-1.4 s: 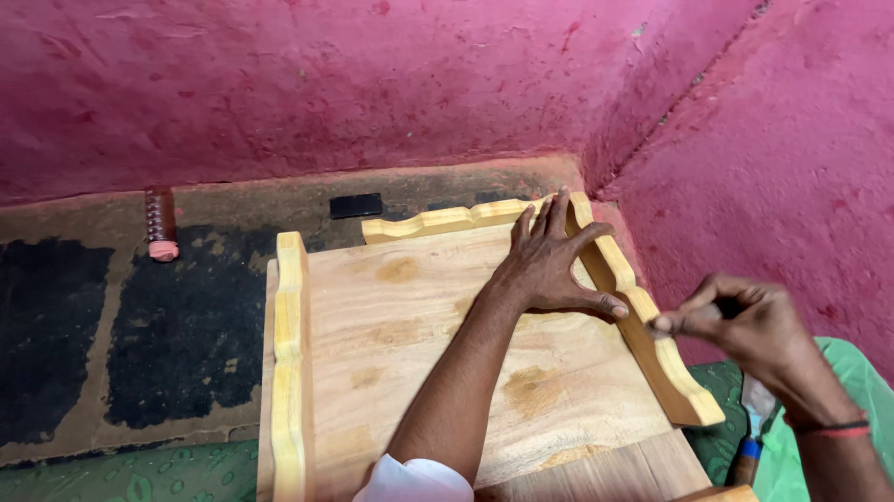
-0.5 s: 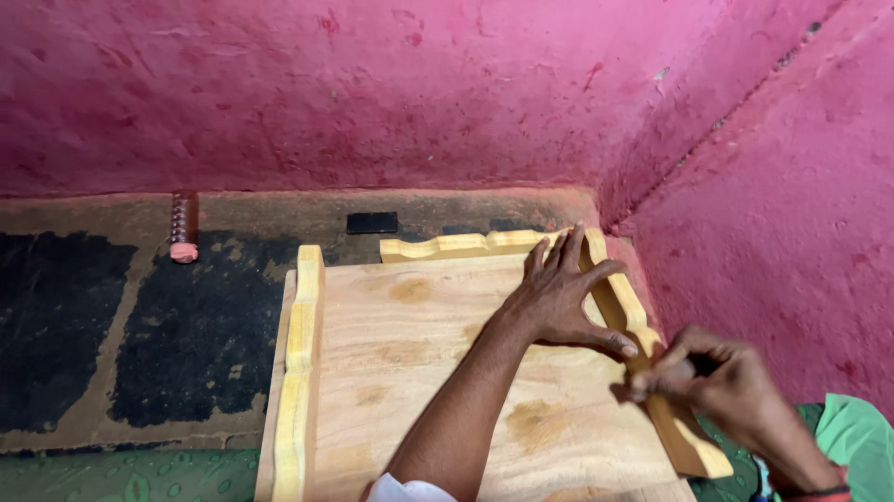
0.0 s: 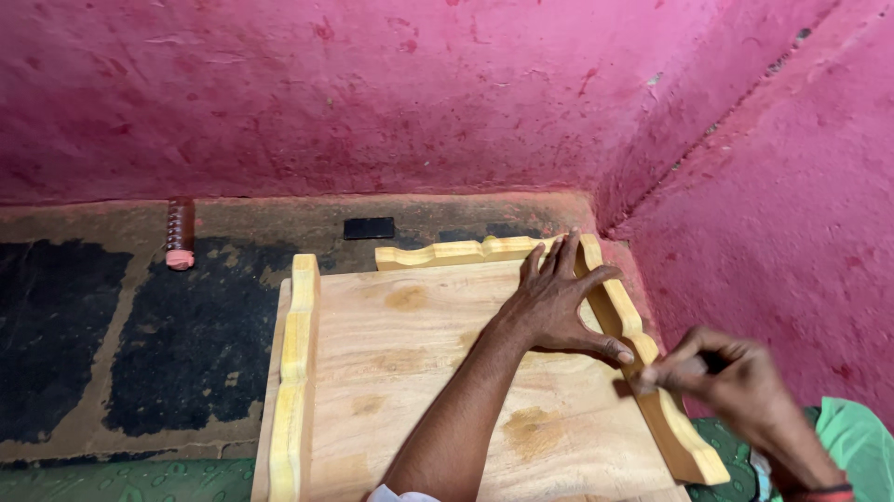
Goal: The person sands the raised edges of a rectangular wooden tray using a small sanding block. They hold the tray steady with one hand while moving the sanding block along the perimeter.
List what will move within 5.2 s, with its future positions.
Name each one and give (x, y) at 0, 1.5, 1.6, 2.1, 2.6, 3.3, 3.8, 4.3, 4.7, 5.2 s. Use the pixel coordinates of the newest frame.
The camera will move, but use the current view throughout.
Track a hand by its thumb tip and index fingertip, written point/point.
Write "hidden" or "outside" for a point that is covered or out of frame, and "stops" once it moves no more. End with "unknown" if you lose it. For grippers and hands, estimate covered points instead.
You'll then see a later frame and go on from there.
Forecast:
small flat gray-brown sanding block: (668, 372) (667, 383) (676, 370) (675, 363) (673, 351) (637, 356) (652, 346) (658, 370) (661, 368) (671, 385)
right hand: (653, 369)/(669, 375) (658, 379)/(671, 379) (662, 371)/(672, 373) (665, 373)/(674, 377) (660, 356)/(666, 364) (634, 344)/(644, 344) (644, 337)/(649, 342) (638, 354)/(659, 361) (639, 355)/(663, 361) (660, 367)/(681, 376)

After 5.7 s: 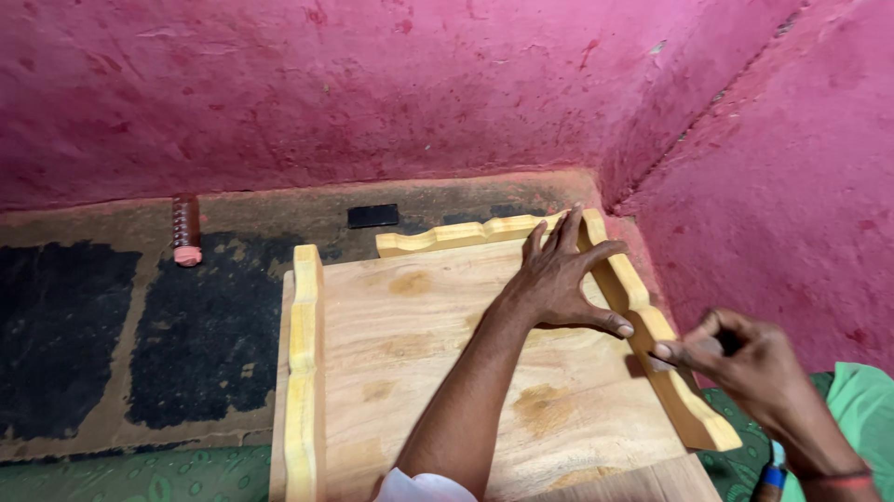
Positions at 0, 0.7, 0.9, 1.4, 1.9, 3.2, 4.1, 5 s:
small flat gray-brown sanding block: (680, 354) (672, 332) (655, 311) (660, 303) (692, 369) (726, 363) (697, 352) (687, 389)
right hand: (663, 340)/(687, 351) (661, 329)/(677, 336) (641, 304)/(658, 310) (639, 293)/(654, 299) (683, 357)/(701, 370) (750, 372)/(736, 362) (698, 354)/(695, 353) (671, 386)/(683, 376)

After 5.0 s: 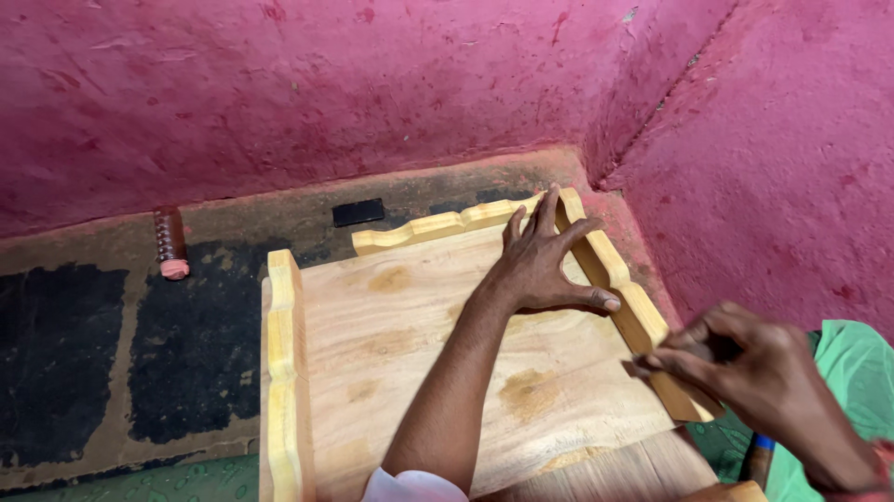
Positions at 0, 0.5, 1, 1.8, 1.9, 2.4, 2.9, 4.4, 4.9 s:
small flat gray-brown sanding block: (670, 357) (677, 360) (719, 341) (728, 331) (733, 326) (685, 329) (658, 327) (651, 329) (683, 316)
right hand: (655, 355)/(666, 344) (668, 359)/(676, 345) (710, 337)/(721, 330) (725, 330)/(723, 320) (711, 320)/(713, 313) (662, 335)/(680, 329) (647, 331)/(666, 331) (655, 337)/(676, 338) (652, 317)/(675, 324)

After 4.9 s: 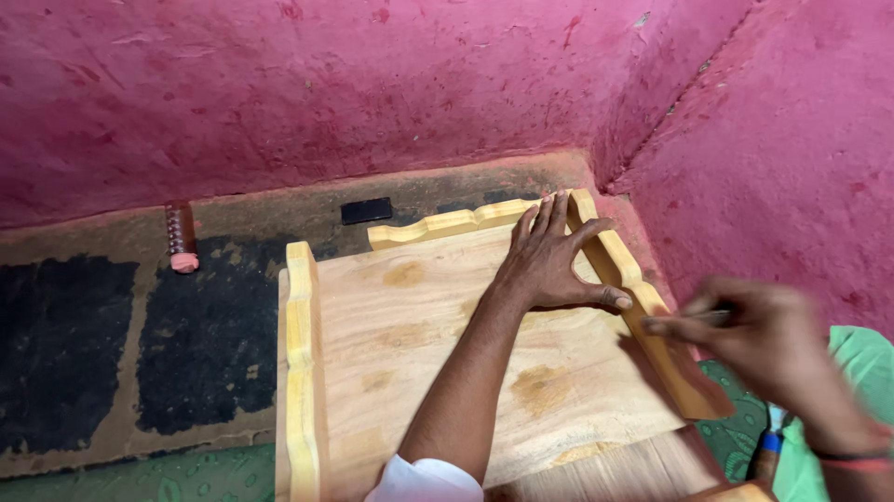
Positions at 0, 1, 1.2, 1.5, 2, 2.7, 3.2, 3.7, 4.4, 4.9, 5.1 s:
small flat gray-brown sanding block: (691, 321) (677, 335) (697, 322) (662, 334) (693, 315) (649, 323) (684, 321) (723, 279) (693, 299) (654, 342) (647, 340)
left hand: (620, 314)/(605, 219) (623, 313)/(610, 218) (621, 313)/(609, 216) (626, 313)/(612, 218) (622, 312)/(609, 215) (620, 311)/(607, 217) (618, 312)/(606, 216) (613, 313)/(603, 217) (618, 319)/(606, 226) (620, 342)/(604, 222) (621, 342)/(605, 223)
right hand: (660, 321)/(683, 329) (667, 336)/(698, 340) (669, 325)/(696, 329) (649, 339)/(671, 329) (672, 321)/(689, 324) (633, 327)/(654, 321) (649, 322)/(677, 325) (738, 276)/(740, 298) (720, 313)/(709, 301) (666, 340)/(670, 338) (655, 334)/(660, 337)

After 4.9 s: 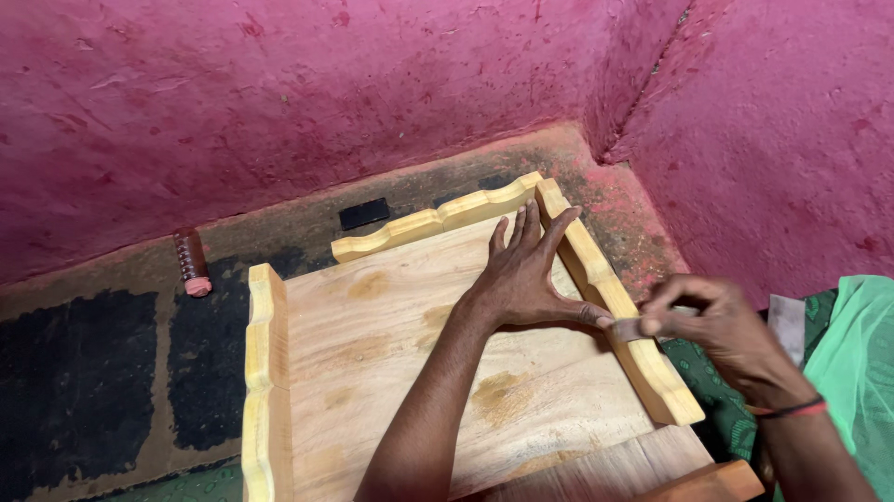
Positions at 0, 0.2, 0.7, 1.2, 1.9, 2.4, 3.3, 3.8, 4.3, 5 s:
small flat gray-brown sanding block: (640, 328) (632, 326) (676, 315) (668, 326) (635, 309) (606, 300) (578, 285) (596, 285) (600, 278) (606, 277)
left hand: (596, 335)/(574, 207) (596, 335)/(574, 208) (596, 334)/(569, 212) (599, 333)/(570, 209) (594, 335)/(569, 210) (591, 333)/(564, 212) (381, 5)/outside (568, 224)/(546, 177) (573, 261)/(545, 176) (572, 272)/(549, 179)
right hand: (652, 324)/(657, 322) (638, 320)/(646, 322) (698, 317)/(687, 309) (684, 328)/(681, 325) (645, 304)/(643, 307) (623, 293)/(620, 294) (584, 287)/(581, 280) (602, 292)/(598, 281) (604, 286)/(603, 275) (612, 290)/(613, 280)

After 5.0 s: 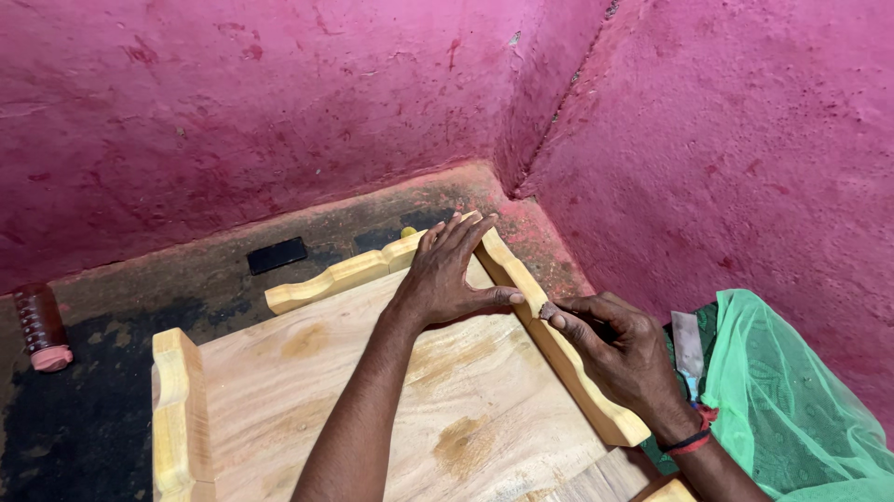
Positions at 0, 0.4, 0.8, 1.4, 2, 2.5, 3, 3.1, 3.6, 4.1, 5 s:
small flat gray-brown sanding block: (552, 312) (571, 284) (523, 292) (543, 299) (516, 300) (540, 294) (511, 299) (524, 300) (529, 298) (521, 301) (537, 294)
left hand: (519, 308)/(490, 217) (523, 332)/(493, 220) (528, 341)/(497, 230) (531, 338)/(500, 237) stops
right hand: (559, 325)/(557, 314) (581, 291)/(572, 279) (532, 294)/(527, 284) (536, 296)/(530, 288) (538, 303)/(531, 292) (541, 288)/(538, 280) (530, 303)/(524, 295) (534, 296)/(530, 287) (534, 297)/(530, 289) (539, 301)/(533, 293) (534, 288)/(530, 281)

